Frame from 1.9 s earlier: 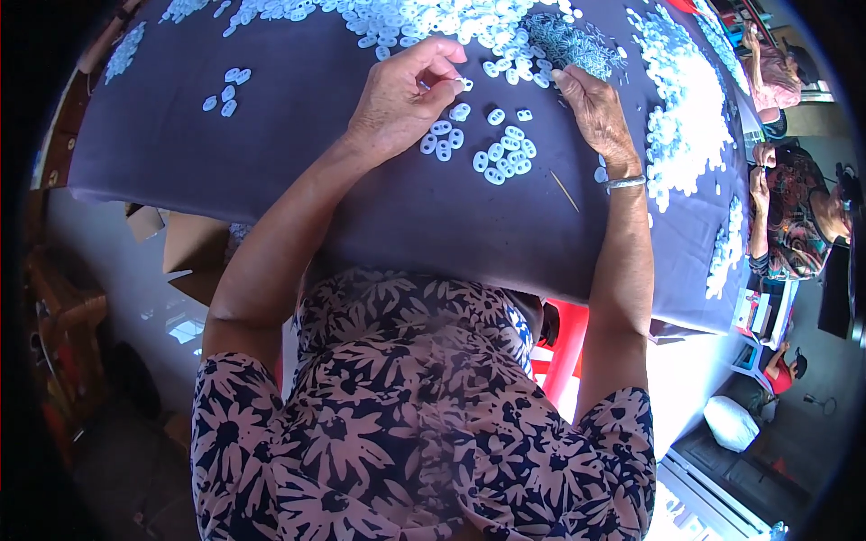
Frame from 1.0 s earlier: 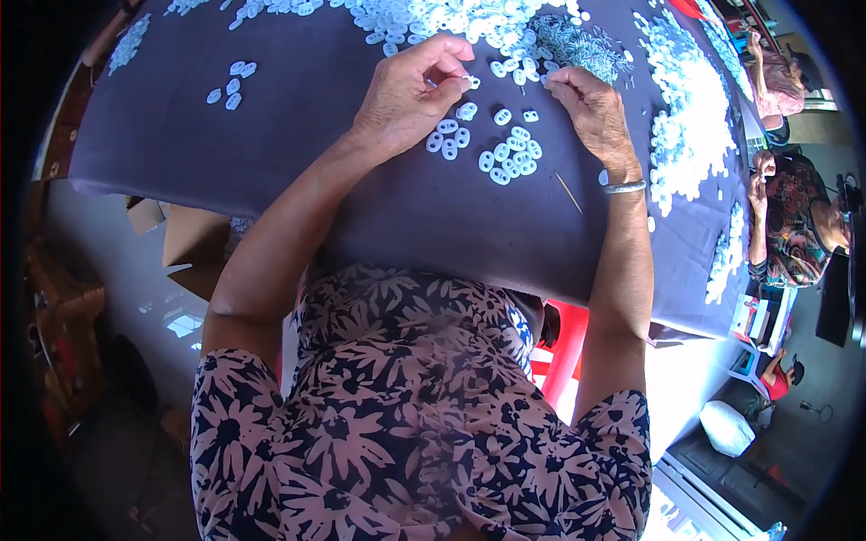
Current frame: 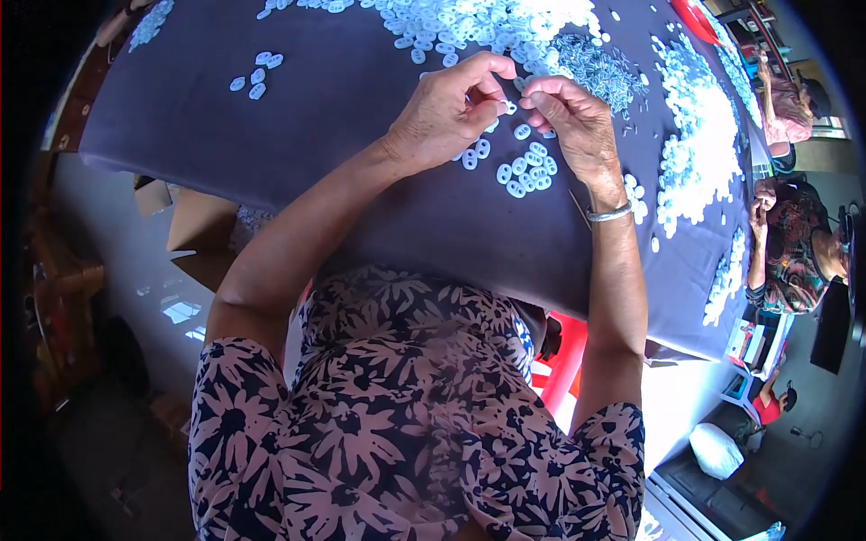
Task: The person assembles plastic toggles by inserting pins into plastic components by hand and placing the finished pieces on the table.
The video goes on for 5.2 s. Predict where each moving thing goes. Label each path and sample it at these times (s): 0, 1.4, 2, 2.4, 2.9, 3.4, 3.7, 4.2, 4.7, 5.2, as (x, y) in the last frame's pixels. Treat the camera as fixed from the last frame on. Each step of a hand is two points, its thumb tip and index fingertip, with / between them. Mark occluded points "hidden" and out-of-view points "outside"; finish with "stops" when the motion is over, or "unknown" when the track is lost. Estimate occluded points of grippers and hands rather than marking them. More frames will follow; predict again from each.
small white two-hole toggle insert: (509, 107) (511, 110) (493, 81) (494, 79) (495, 86) (493, 84) (489, 86) (491, 85) (495, 89) (506, 103)
white oval toggle shell: (522, 131) (522, 131) (519, 131) (522, 132) (523, 132) (523, 132) (523, 132) (536, 126) (528, 124) (539, 98)
small metal spring pin: (522, 95) (507, 102) (495, 73) (495, 71) (496, 78) (494, 76) (490, 77) (491, 77) (495, 80) (509, 95)
left hand: (500, 104)/(513, 76) (507, 108)/(506, 63) (482, 75)/(480, 38) (483, 71)/(483, 43) (484, 87)/(483, 50) (482, 85)/(482, 48) (477, 86)/(476, 49) (480, 87)/(477, 49) (486, 88)/(483, 51) (495, 103)/(500, 65)
right hand: (534, 96)/(525, 92) (512, 96)/(511, 98) (525, 127)/(526, 116) (522, 139)/(528, 127) (538, 128)/(536, 122) (518, 128)/(526, 112) (531, 135)/(521, 121) (538, 130)/(534, 106) (535, 132)/(543, 124) (541, 104)/(540, 96)

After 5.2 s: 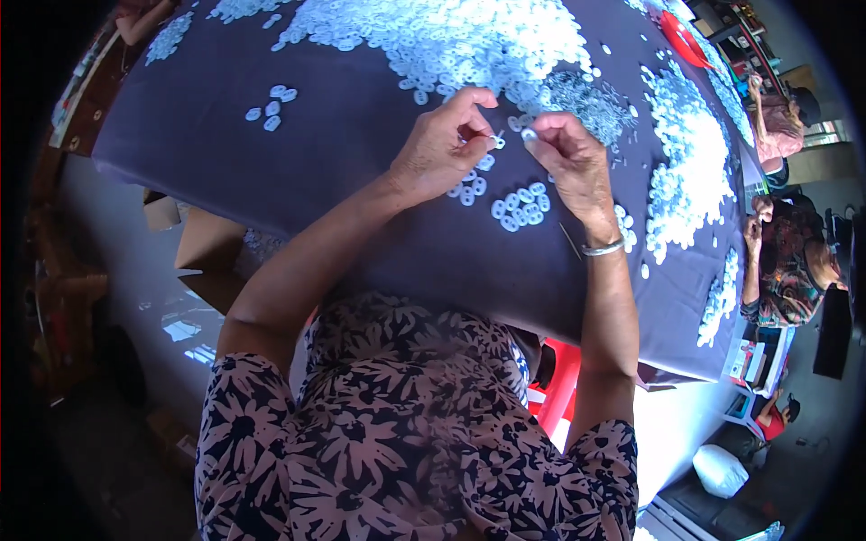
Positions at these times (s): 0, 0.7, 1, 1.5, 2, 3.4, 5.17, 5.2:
white oval toggle shell: (529, 135) (508, 133) (503, 138) (496, 140) (504, 148) hidden (331, 81) (331, 81)
left hand: (488, 142)/(492, 106) (487, 149)/(495, 115) (488, 150)/(497, 115) (487, 150)/(493, 111) (494, 155)/(502, 129) (499, 156)/(521, 134) (479, 98)/(472, 113) (481, 106)/(475, 110)
right hand: (531, 141)/(530, 134) (517, 137)/(511, 127) (514, 140)/(507, 130) (503, 150)/(502, 140) (501, 162)/(507, 142) (488, 177)/(513, 171) (512, 147)/(513, 131) (513, 146)/(515, 129)

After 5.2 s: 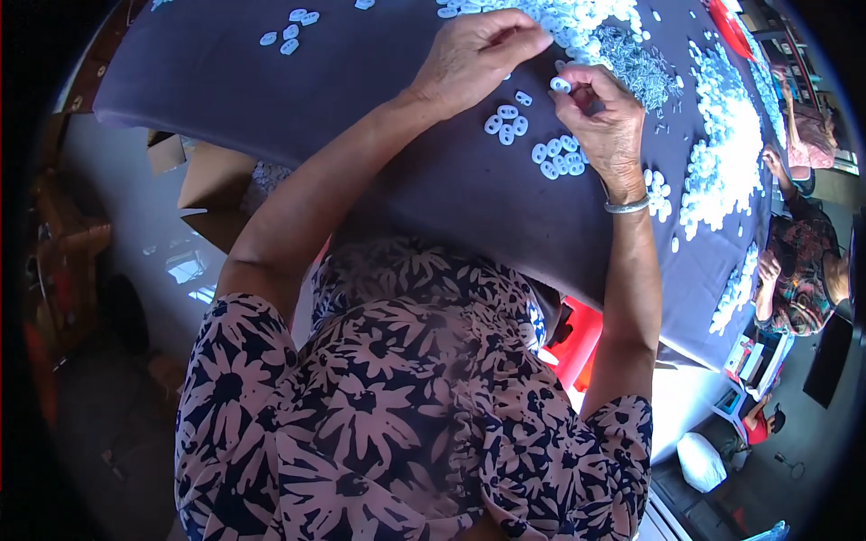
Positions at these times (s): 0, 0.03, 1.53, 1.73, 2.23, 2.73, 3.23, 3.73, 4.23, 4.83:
small white two-hole toggle insert: (524, 97) (524, 97) (524, 97) (520, 100) (561, 69) (543, 75) (541, 77) (526, 59) (532, 59) (536, 65)
left hand: (534, 36)/(524, 50) (534, 43)/(527, 48) (522, 54)/(523, 51) (522, 60)/(535, 48) (528, 72)/(541, 43) (536, 72)/(544, 34) (535, 77)/(546, 39) (520, 59)/(518, 23) (524, 58)/(525, 26) (528, 63)/(531, 30)
right hand: (559, 93)/(563, 76) (561, 92)/(565, 75) (540, 101)/(539, 82) (524, 100)/(523, 85) (564, 79)/(561, 66) (557, 76)/(552, 67) (553, 79)/(545, 73) (606, 87)/(606, 82) (613, 119)/(620, 113) (611, 106)/(611, 109)

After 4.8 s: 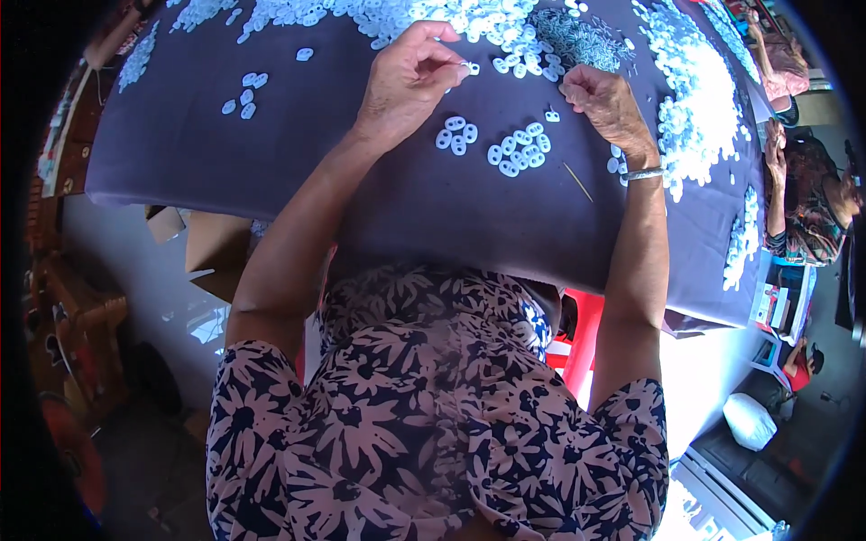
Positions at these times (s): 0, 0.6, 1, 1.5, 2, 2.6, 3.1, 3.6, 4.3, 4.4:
small white two-hole toggle insert: (472, 69) (487, 81) (498, 92) (497, 92) (492, 92) (484, 88) (485, 85) (482, 79) (480, 71) (464, 54)
small white two-hole toggle insert: (552, 116) (552, 116) (552, 116) (552, 116) (552, 116) (552, 116) (552, 116) (550, 116) (520, 82) (510, 86)
small metal spring pin: (563, 89) (512, 71) (495, 83) (496, 85) (489, 85) (481, 81) (486, 77) (483, 70) (480, 61) (480, 61)
left hand: (463, 70)/(457, 37) (479, 79)/(475, 46) (484, 92)/(482, 51) (487, 92)/(479, 45) (479, 89)/(471, 49) (471, 83)/(461, 50) (469, 81)/(462, 52) (466, 76)/(456, 50) (472, 72)/(462, 43) (455, 55)/(447, 48)
right hand: (564, 87)/(566, 90) (523, 72)/(514, 68) (500, 79)/(493, 75) (499, 77)/(495, 77) (496, 80)/(496, 76) (488, 76)/(487, 73) (552, 68)/(544, 64) (555, 117)/(559, 110) (526, 83)/(526, 77) (517, 84)/(517, 79)

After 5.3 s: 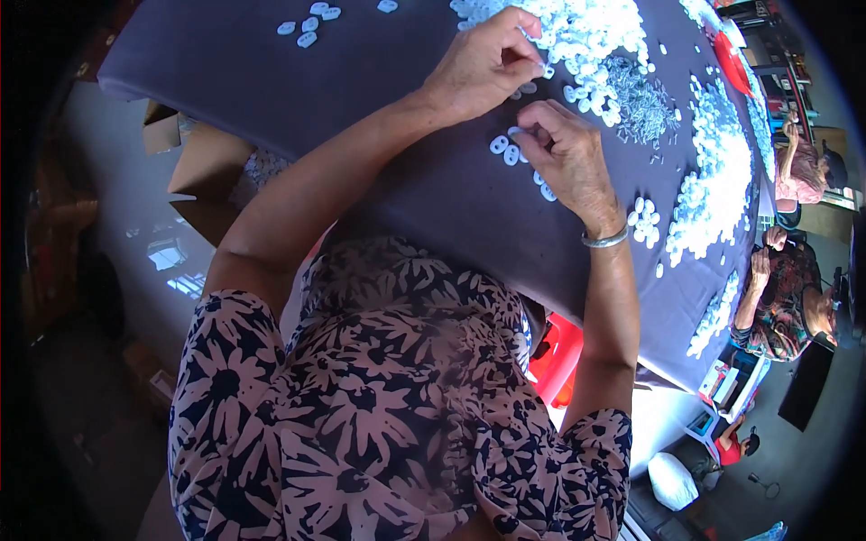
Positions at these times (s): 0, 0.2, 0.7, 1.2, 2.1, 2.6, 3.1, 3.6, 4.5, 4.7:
small white two-hole toggle insert: (547, 72) (548, 84) (558, 125) (557, 125) hidden hidden hidden hidden hidden hidden
white oval toggle shell: (517, 133) (566, 107) (576, 105) (569, 110) (564, 105) (570, 106) (560, 123) hidden hidden (338, 25)
small metal spring pin: (552, 77) (551, 76) (562, 118) hidden hidden hidden hidden hidden hidden hidden
left hand: (537, 59)/(533, 54) (543, 82)/(542, 49) (551, 118)/(563, 80) (552, 120)/(565, 77) (552, 112)/(557, 69) (565, 106)/(572, 69) (553, 117)/(570, 95) (556, 117)/(582, 110) outside (482, 49)/(488, 36)
right hand: (520, 134)/(529, 127) (567, 105)/(570, 94) (580, 103)/(578, 92) (573, 108)/(573, 99) (557, 122)/(563, 98) (554, 121)/(567, 93) (537, 131)/(560, 117) (537, 131)/(558, 125) (656, 102)/(640, 140) (636, 97)/(626, 133)

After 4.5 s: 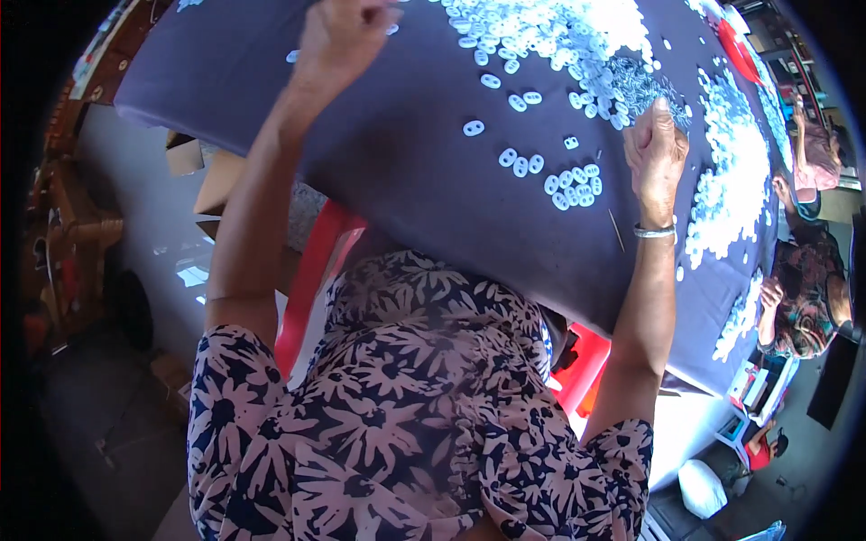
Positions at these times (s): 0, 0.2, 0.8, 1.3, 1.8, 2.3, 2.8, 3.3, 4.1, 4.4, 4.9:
small white two-hole toggle insert: (571, 142) (571, 142) (571, 141) (556, 135) (564, 130) (571, 136) (567, 130) (566, 129) (564, 126) (560, 123) (562, 118)
small metal spring pin: hidden hidden hidden hidden hidden (600, 145) (572, 124) (570, 123) (566, 120) (562, 117) (558, 115)
left hand: (393, 5)/outside (485, 66)/(491, 52) (543, 118)/(552, 96) (550, 136)/(560, 92) (552, 127)/(571, 94) (562, 134)/(573, 93) (558, 133)/(561, 89) (558, 131)/(561, 86) (556, 128)/(553, 83) (553, 123)/(549, 77) (552, 121)/(546, 120)
right hand: (663, 103)/(651, 144) (642, 101)/(636, 138) (573, 146)/(576, 134) (565, 141)/(561, 132) (617, 148)/(621, 151) (600, 147)/(600, 146) (577, 119)/(571, 112) (574, 119)/(567, 116) (571, 117)/(567, 115) (569, 114)/(564, 112) (592, 110)/(566, 110)

